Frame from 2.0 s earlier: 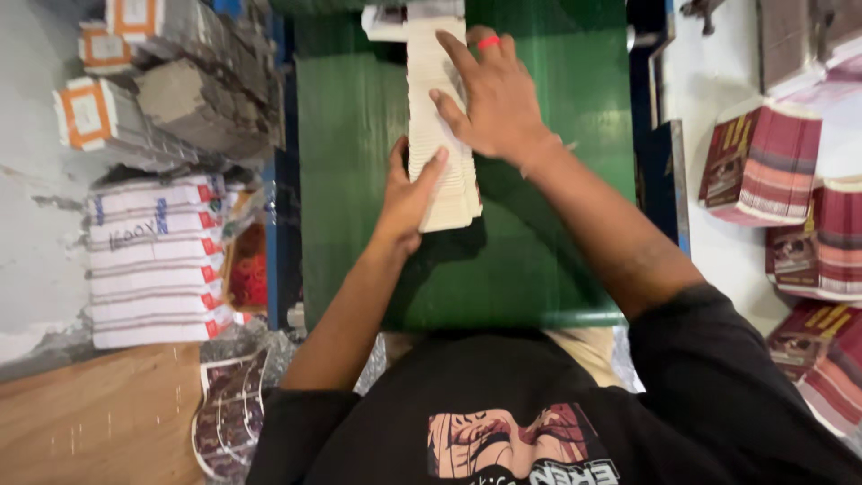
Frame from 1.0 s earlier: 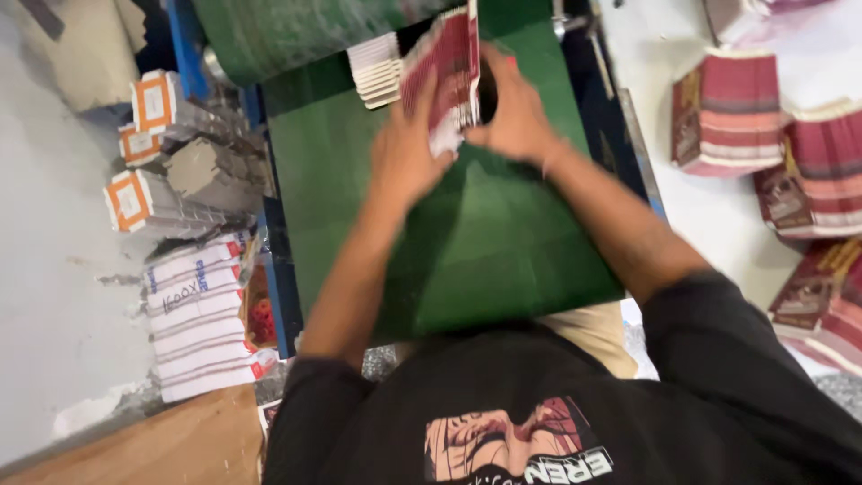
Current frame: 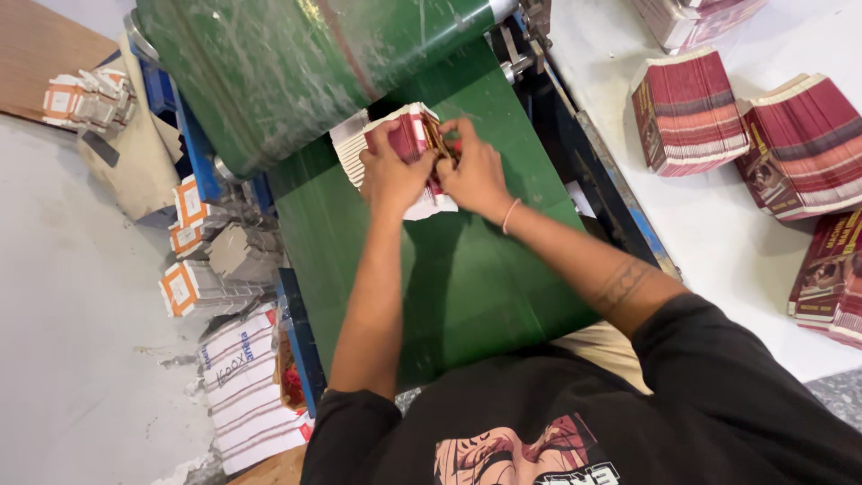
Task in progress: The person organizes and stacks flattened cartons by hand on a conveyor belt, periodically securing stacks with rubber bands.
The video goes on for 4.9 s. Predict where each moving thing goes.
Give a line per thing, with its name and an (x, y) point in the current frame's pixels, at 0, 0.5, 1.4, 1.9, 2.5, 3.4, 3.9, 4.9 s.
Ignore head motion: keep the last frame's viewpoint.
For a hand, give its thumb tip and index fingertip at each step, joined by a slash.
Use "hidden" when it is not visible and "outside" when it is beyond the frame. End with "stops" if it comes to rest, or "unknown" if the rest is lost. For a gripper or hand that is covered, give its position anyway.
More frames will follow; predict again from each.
stack of flattened maroon cartons: (408, 151) (417, 150) (437, 139) (450, 252) (474, 315) (471, 287) (516, 230) hidden
left hand: (433, 155)/(389, 125) (445, 131)/(397, 114) (430, 149)/(407, 98) (459, 283)/(443, 211) (452, 295)/(454, 260) (443, 320)/(451, 306) (453, 331)/(448, 307) (479, 325)/(481, 314)
right hand: (442, 164)/(445, 132) (441, 210)/(449, 151) (435, 157)/(454, 110) (474, 294)/(455, 219) (522, 324)/(476, 311) (481, 320)/(472, 260) (526, 231)/(506, 221) unknown

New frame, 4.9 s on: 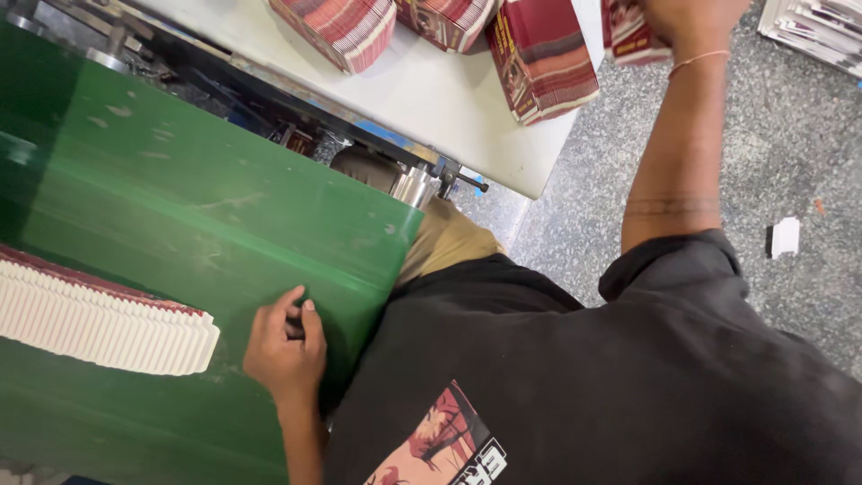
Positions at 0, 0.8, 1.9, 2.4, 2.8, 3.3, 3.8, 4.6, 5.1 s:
stack of flattened maroon cartons: (101, 321) (101, 321) (111, 323) (118, 321) (126, 325) (131, 328) (135, 332) (181, 339) (159, 348)
left hand: (306, 303)/(299, 292) (315, 302)/(306, 292) (155, 335)/(96, 348) (171, 336)/(109, 345) (182, 340)/(122, 349) (195, 344)/(135, 352) (205, 351)/(142, 356) (206, 350)/(141, 353) (173, 356)/(129, 354)

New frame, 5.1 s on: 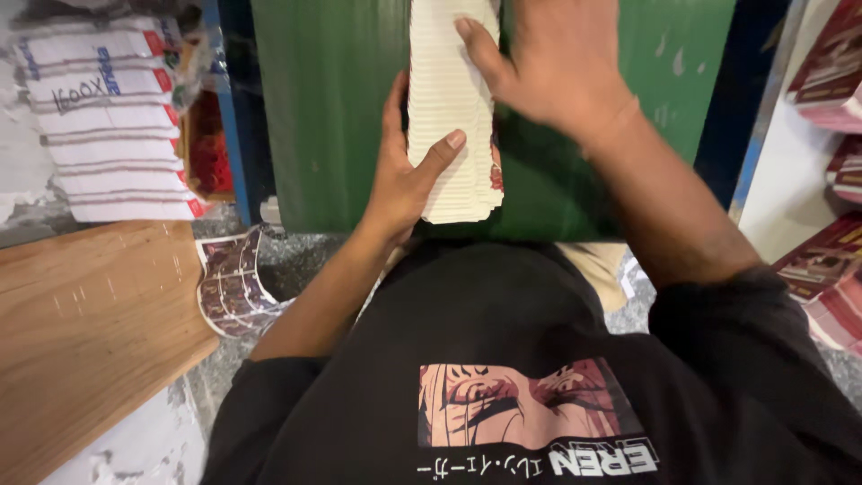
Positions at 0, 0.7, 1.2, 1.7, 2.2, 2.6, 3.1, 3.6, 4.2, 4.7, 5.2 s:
stack of flattened maroon cartons: (453, 115) (445, 179) outside outside outside outside outside outside (571, 183) (547, 227) (546, 249)
left hand: (458, 136)/(405, 75) (439, 211)/(413, 122) outside outside outside outside outside outside (551, 218)/(601, 106) (520, 144)/(540, 114) (512, 194)/(525, 181)
right hand: (491, 42)/outside (460, 167)/(477, 100) outside outside outside outside (573, 54)/outside outside (578, 233)/(606, 123) (592, 279)/(552, 200) (603, 292)/(534, 199)

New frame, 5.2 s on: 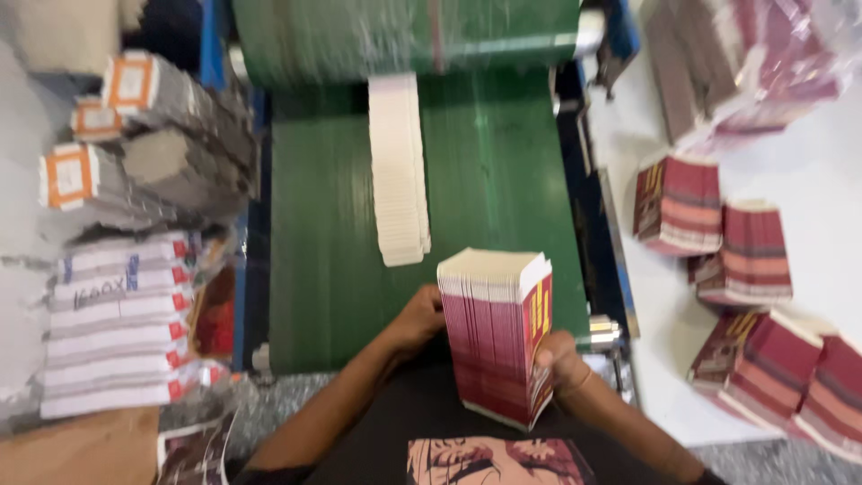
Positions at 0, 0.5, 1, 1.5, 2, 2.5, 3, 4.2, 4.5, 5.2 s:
stack of flattened maroon cartons: (496, 337) (498, 324) (488, 310) (502, 285) (547, 279) hidden hidden hidden hidden hidden
stack of flattened maroon cartons: (399, 170) (399, 170) (399, 170) (399, 170) (399, 170) (399, 170) (399, 170) (406, 201) (410, 225) (477, 133)
red rubber band: hidden hidden (420, 261) (498, 314) hidden hidden hidden hidden hidden hidden
left hand: (470, 315)/(478, 306) (458, 321)/(469, 316) (378, 261)/(398, 233) (486, 341)/(488, 322) (514, 365)/(520, 325) (503, 336)/(511, 322) (376, 281)/(374, 271) (386, 188)/(381, 185) (400, 223)/(386, 199) (470, 173)/(476, 100)
right hand: (542, 359)/(481, 305) (524, 358)/(483, 292) (502, 355)/(487, 275) (519, 306)/(496, 302) (565, 285)/(539, 273) unknown

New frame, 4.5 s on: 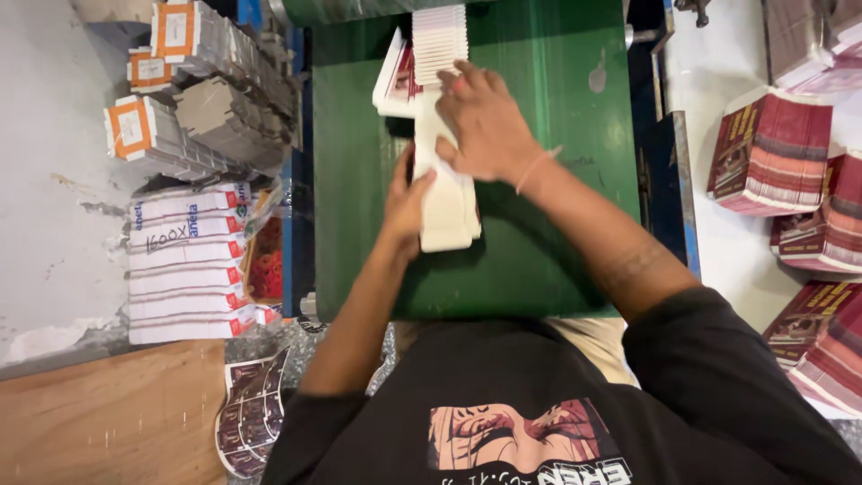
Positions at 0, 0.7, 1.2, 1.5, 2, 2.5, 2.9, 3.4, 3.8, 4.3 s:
stack of flattened maroon cartons: (444, 175) (530, 65) (544, 64) (546, 73) (549, 60) (553, 169) (576, 183) (554, 266) (549, 286) (598, 287)
left hand: (434, 174)/(419, 145) (519, 117)/(533, 22) (568, 73)/(537, 30) (578, 67)/(539, 34) (557, 23)/(542, 17) (289, 235)/(294, 227) (258, 264)/(261, 265) (329, 247)/(334, 246) (468, 281)/(480, 281) (491, 308)/(504, 310)
right hand: (441, 146)/(447, 110) (566, 62)/(567, 44) (582, 79)/(599, 52) (531, 145)/(588, 74) (527, 93)/(599, 51) (556, 188)/(574, 162) (570, 216)/(592, 198) (582, 299)/(553, 223) (556, 328)/(505, 265) (557, 324)/(518, 261)

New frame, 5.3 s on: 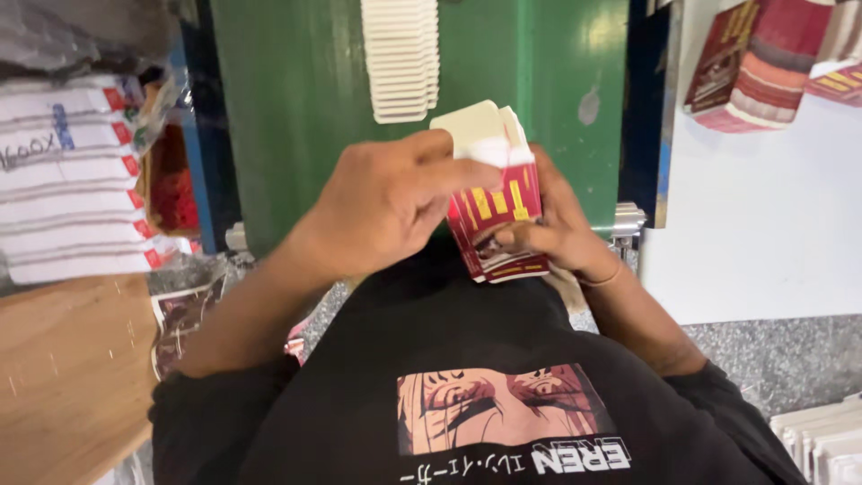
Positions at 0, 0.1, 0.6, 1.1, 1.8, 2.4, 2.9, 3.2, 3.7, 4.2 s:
stack of flattened maroon cartons: (492, 195) (503, 188) (566, 127) hidden hidden hidden hidden hidden hidden hidden
bunch of red and yellow rubber bands: hidden hidden hidden hidden hidden hidden (146, 149) (259, 139) (413, 146) (431, 148)
left hand: (458, 208)/(495, 182) (483, 213)/(499, 196) (484, 254)/(494, 206) (114, 186)/(116, 177) (178, 188)/(179, 188) (181, 165)/(184, 168) (137, 139)/(145, 147) (253, 135)/(261, 135) (412, 154)/(418, 151) (424, 155)/(430, 157)
right hand: (510, 237)/(501, 157) (523, 219)/(495, 170) (607, 136)/(582, 121) (519, 111)/(515, 99) (615, 120)/(619, 108) (621, 116)/(631, 104) (550, 102)/(561, 83) (287, 165)/(269, 104) (419, 147)/(427, 103) (466, 176)/(435, 151)

